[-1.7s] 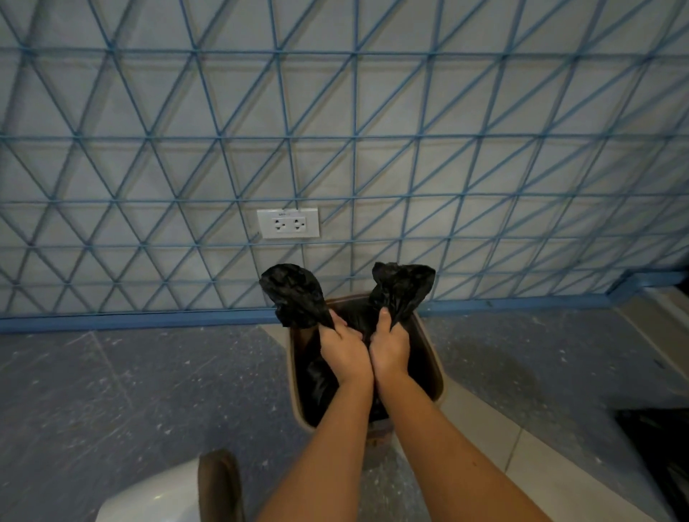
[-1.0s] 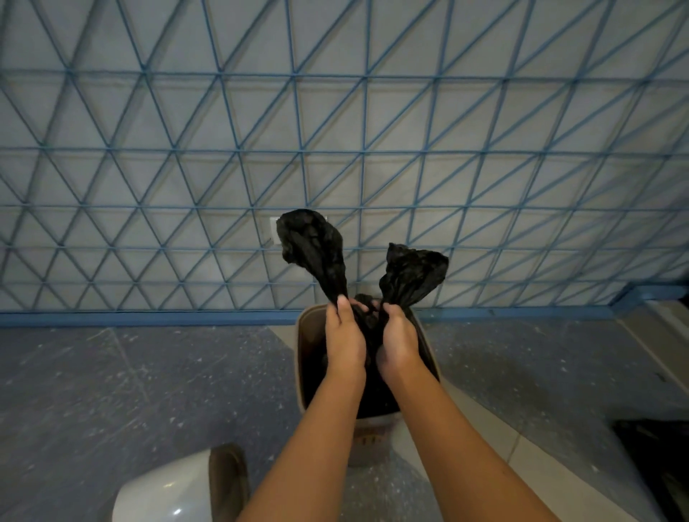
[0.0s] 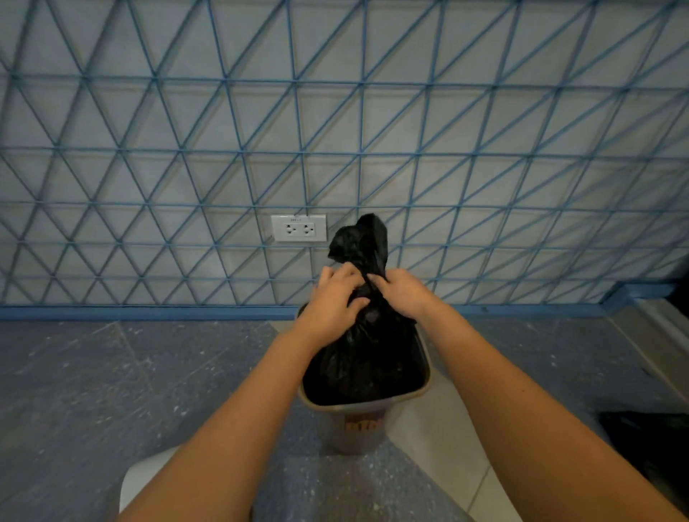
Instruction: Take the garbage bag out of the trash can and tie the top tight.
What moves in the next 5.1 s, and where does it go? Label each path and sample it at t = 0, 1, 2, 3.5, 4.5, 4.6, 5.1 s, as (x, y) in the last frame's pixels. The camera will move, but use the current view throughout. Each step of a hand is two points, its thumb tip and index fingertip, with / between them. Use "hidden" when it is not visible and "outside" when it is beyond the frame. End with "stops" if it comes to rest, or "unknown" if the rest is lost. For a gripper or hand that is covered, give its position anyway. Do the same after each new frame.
filled black garbage bag: (364, 348) (366, 361) (367, 369) (362, 364) (364, 362) stops
left hand: (366, 297)/(364, 290) (349, 304)/(347, 308) (355, 291)/(358, 298) (350, 295)/(356, 304) (326, 282)/(337, 280) (325, 279)/(338, 287) (313, 280)/(320, 292)
right hand: (367, 276)/(370, 289) (367, 321)/(357, 316) (374, 321)/(359, 307) (371, 304)/(369, 294) (374, 306)/(371, 302) (381, 296)/(372, 295) (424, 264)/(429, 282)

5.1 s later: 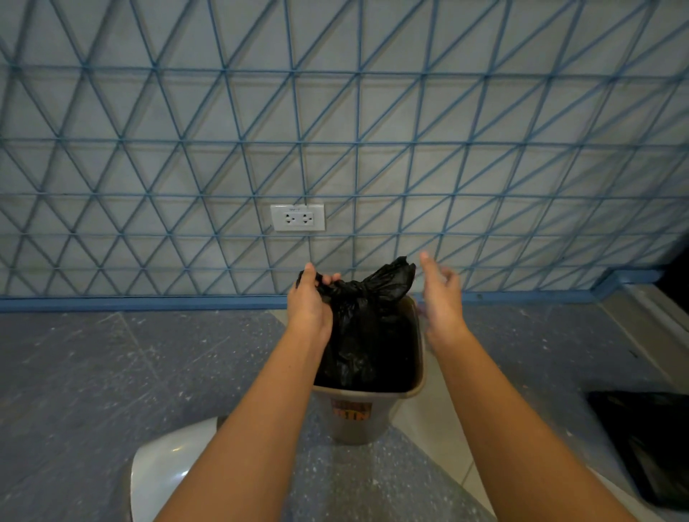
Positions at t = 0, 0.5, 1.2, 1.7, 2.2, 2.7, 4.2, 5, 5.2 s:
left hand: (313, 265)/(319, 276) (310, 272)/(315, 284) (307, 258)/(327, 266) (312, 300)/(316, 303) (323, 278)/(295, 285) (343, 288)/(353, 289) (361, 281)/(361, 274) (360, 279)/(359, 280) (352, 274)/(353, 279)
right hand: (419, 248)/(424, 266) (400, 255)/(412, 251) (386, 255)/(377, 265) (408, 267)/(404, 275) (403, 268)/(400, 274) (386, 287)/(378, 286) (369, 262)/(369, 276) (362, 280)/(361, 290) (363, 276)/(368, 287)

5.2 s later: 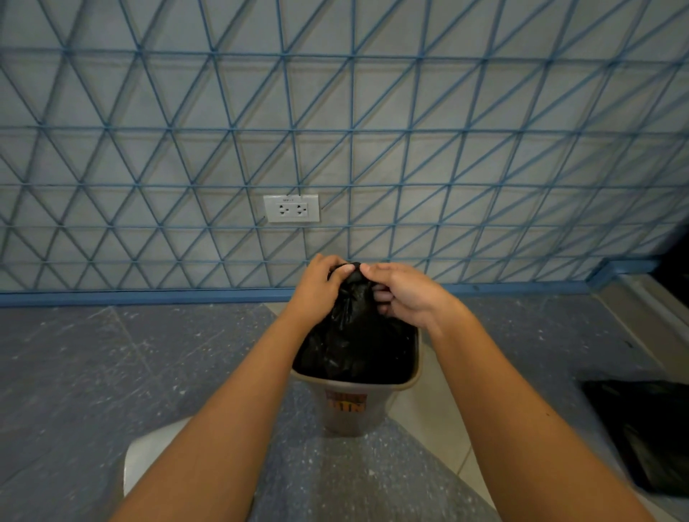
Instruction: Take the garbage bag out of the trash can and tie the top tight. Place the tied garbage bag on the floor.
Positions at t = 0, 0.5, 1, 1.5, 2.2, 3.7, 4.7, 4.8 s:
filled black garbage bag: (356, 335) (365, 337) (354, 335) (355, 335) (356, 337) (362, 309) (253, 107) (210, 118)
left hand: (347, 264)/(347, 269) (361, 274)/(346, 266) (352, 269)/(334, 290) (323, 278)/(319, 307) (316, 275)/(320, 287) (272, 284)/(285, 288) (122, 130)/(227, 170) (78, 130)/(195, 172)
right hand: (357, 266)/(362, 277) (367, 263)/(370, 278) (375, 265)/(368, 283) (403, 275)/(400, 265) (346, 350)/(334, 267) (377, 242)/(350, 209) outside outside

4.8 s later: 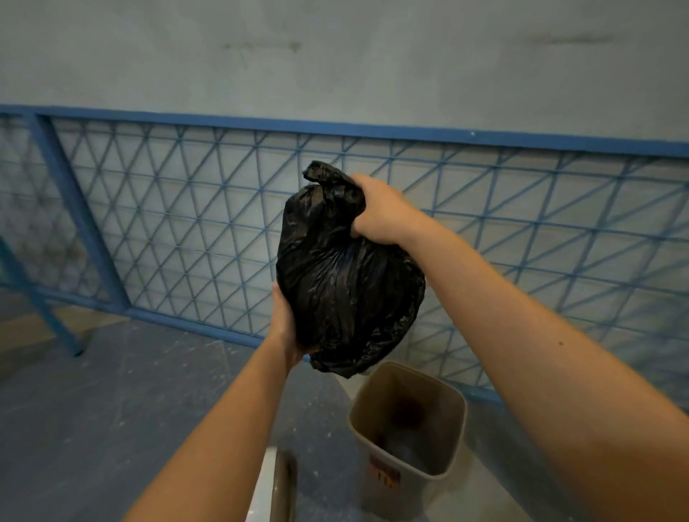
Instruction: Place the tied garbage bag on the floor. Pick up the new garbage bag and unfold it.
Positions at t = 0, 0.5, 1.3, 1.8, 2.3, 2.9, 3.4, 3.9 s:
filled black garbage bag: (348, 280) (304, 348) (311, 405) (313, 390) stops
left hand: (285, 269)/(325, 286) (254, 334)/(282, 344) (275, 358)/(278, 367) (295, 346)/(292, 338) (414, 311)/(402, 297) outside/(669, 392) outside outside
right hand: (351, 222)/(341, 188) (313, 307)/(307, 285) (303, 405)/(309, 362) (326, 374)/(327, 342) (438, 323)/(458, 295) (688, 425)/outside outside outside

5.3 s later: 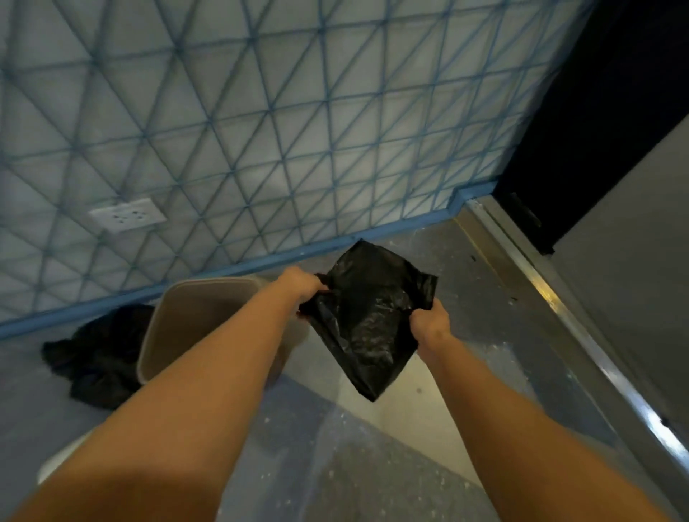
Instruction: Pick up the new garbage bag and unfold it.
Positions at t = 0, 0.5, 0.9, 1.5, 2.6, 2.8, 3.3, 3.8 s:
new empty black garbage bag: (369, 315) (268, 265) (202, 278) (62, 339) outside outside outside outside
left hand: (332, 283)/(324, 291) (264, 258)/(278, 266) (200, 311)/(113, 284) outside outside outside outside outside
right hand: (413, 317)/(419, 298) (280, 231)/(268, 251) (263, 219)/(239, 226) (51, 218)/(115, 215) (124, 19)/(121, 41) outside/(141, 92) (237, 32)/(234, 66) (243, 103)/(217, 95)

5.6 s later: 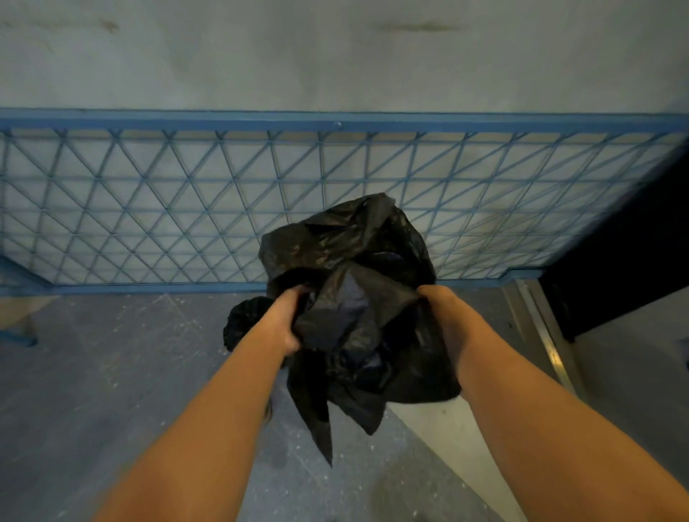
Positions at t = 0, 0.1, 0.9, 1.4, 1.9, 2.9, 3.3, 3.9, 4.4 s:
new empty black garbage bag: (355, 310) (358, 317) (359, 313) (351, 315) (343, 326) (345, 303) (345, 311) (334, 354) (356, 342)
right hand: (416, 296)/(403, 301) (431, 280)/(426, 280) (424, 279)/(411, 280) (360, 313)/(377, 323) (383, 294)/(385, 291) (405, 300)/(395, 308) (338, 289)/(346, 284) (377, 280)/(361, 293) (395, 248)/(381, 247)

